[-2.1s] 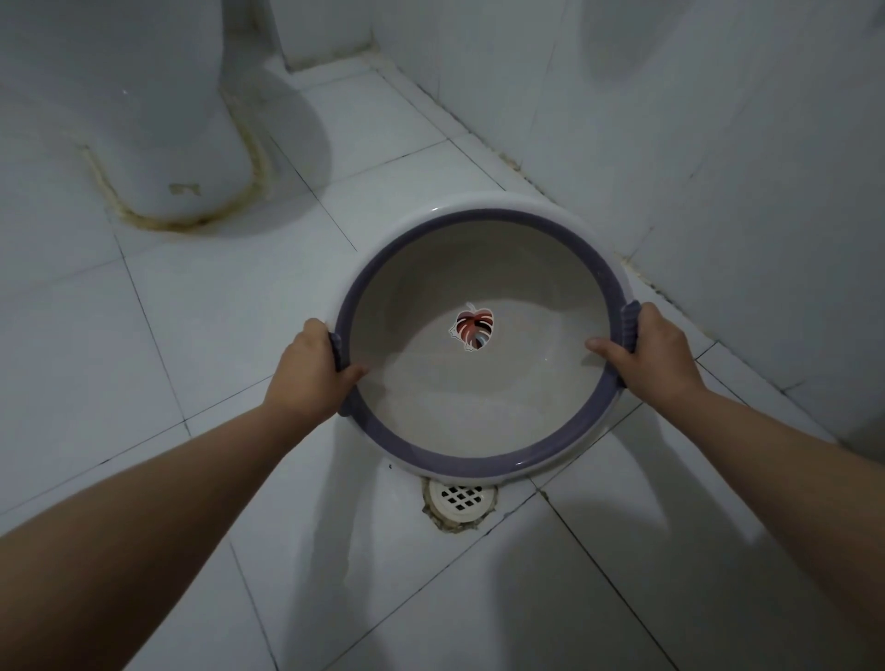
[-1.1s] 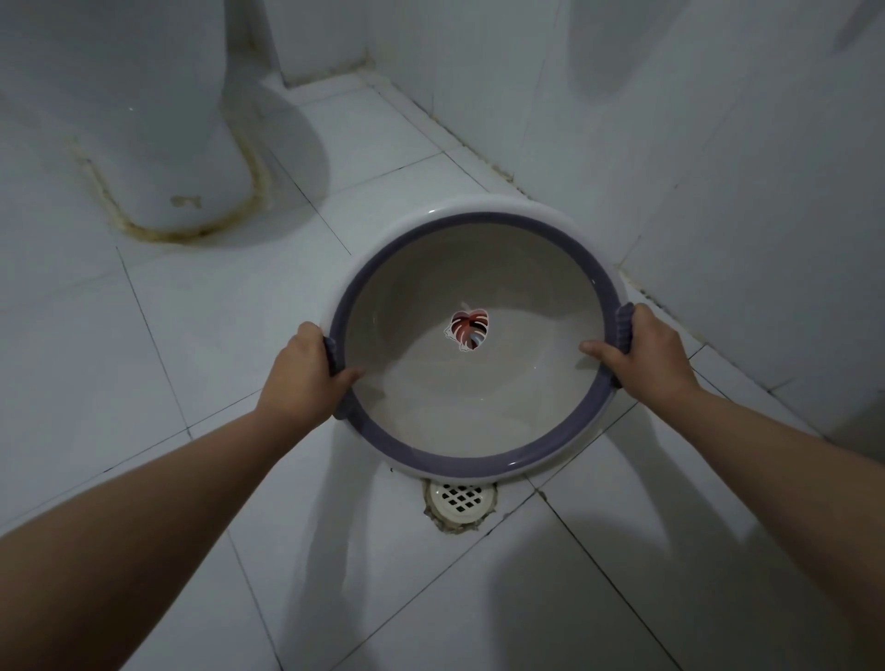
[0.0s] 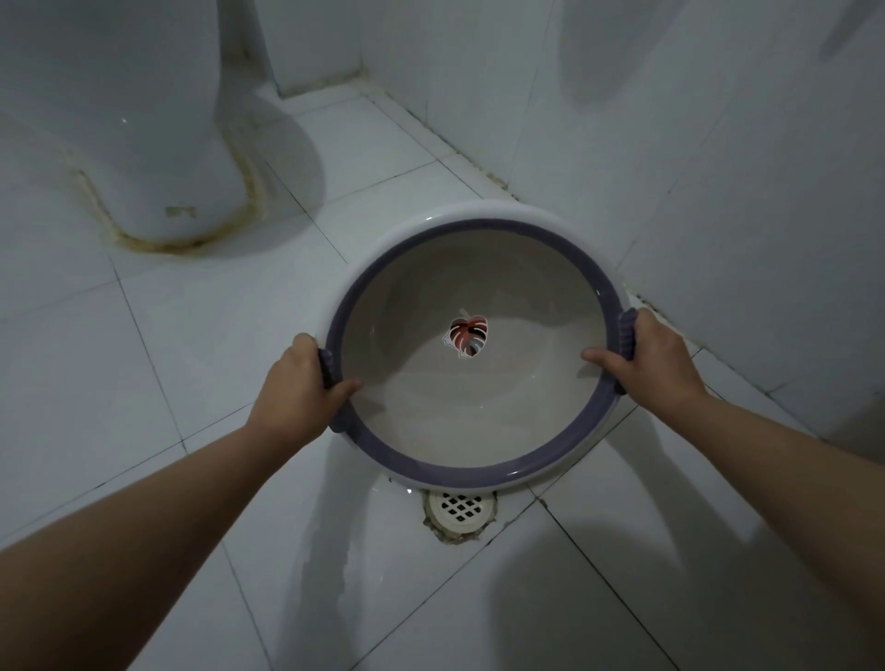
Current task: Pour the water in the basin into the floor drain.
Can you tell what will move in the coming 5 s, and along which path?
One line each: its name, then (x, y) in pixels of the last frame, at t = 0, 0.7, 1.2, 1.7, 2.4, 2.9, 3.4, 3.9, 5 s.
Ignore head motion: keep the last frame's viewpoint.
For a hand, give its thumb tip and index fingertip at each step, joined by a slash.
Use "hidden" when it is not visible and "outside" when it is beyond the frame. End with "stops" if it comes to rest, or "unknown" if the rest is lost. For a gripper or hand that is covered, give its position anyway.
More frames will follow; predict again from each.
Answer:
white basin with purple rim: (473, 347) (473, 352) (472, 357) (474, 357) (479, 361) (481, 368) (486, 369) stops
left hand: (357, 379)/(317, 365) (350, 388)/(316, 371) (350, 391)/(315, 374) (346, 389)/(311, 374) (348, 392)/(313, 377) (349, 406)/(313, 386) (350, 412)/(309, 396) (348, 429)/(308, 405) (332, 449)/(333, 413)
right hand: (581, 353)/(621, 336) (579, 364)/(623, 345) (587, 357)/(618, 349) (600, 366)/(623, 354) (604, 379)/(634, 373) (606, 387)/(637, 386) (611, 389)/(641, 384) (609, 396)/(640, 388) (606, 414)/(629, 397)

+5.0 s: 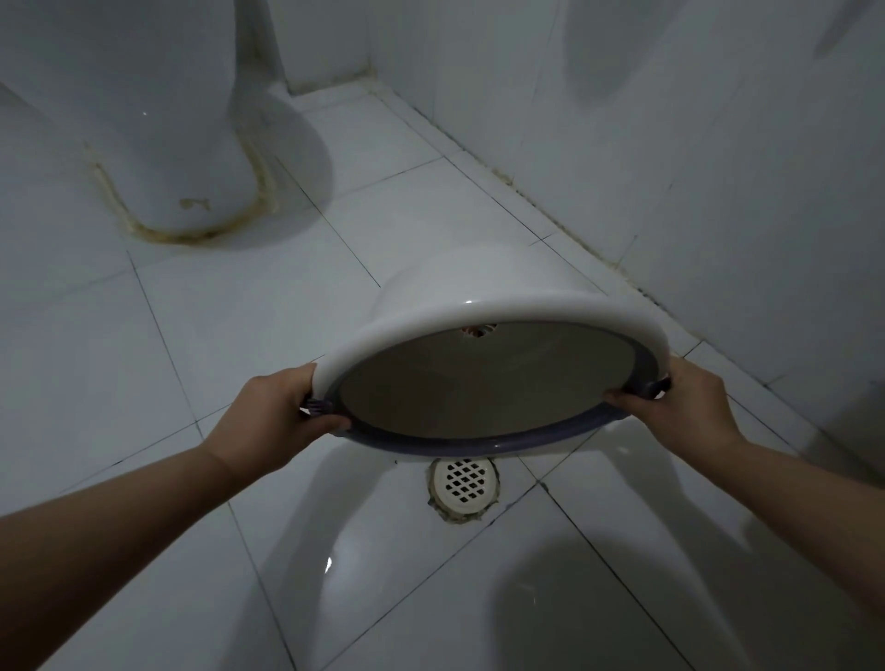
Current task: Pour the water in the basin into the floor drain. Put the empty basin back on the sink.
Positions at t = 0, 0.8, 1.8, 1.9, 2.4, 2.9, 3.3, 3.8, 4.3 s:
white basin with purple rim: (488, 357) (475, 345) (429, 375) (427, 374) (400, 304) (385, 17) hidden hidden hidden
left hand: (342, 424)/(343, 391) (336, 393)/(318, 368) (285, 326)/(281, 317) (282, 321)/(277, 314) (247, 233)/(241, 232) outside unknown
right hand: (605, 397)/(628, 380) (597, 373)/(624, 362) (552, 333)/(556, 302) (551, 330)/(552, 301) (536, 258)/(535, 247) outside unknown

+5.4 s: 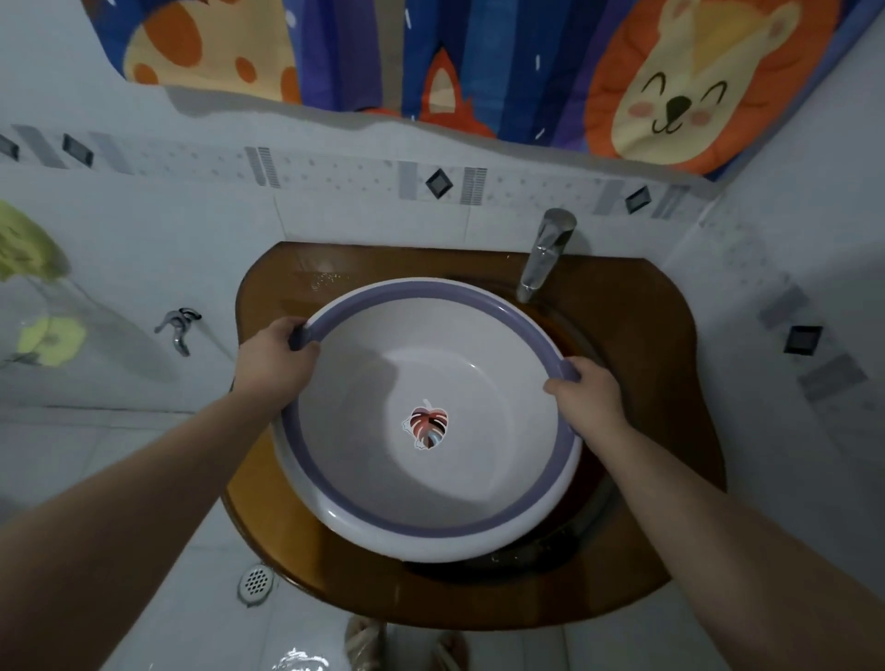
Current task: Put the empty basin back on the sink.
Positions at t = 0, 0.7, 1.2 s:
white basin with purple rim: (429, 416) (469, 410) (468, 417)
left hand: (312, 335)/(304, 318) (377, 347)/(373, 332) (373, 359)/(369, 354)
right hand: (549, 378)/(553, 364) (573, 389)/(577, 384) (571, 392)/(575, 389)

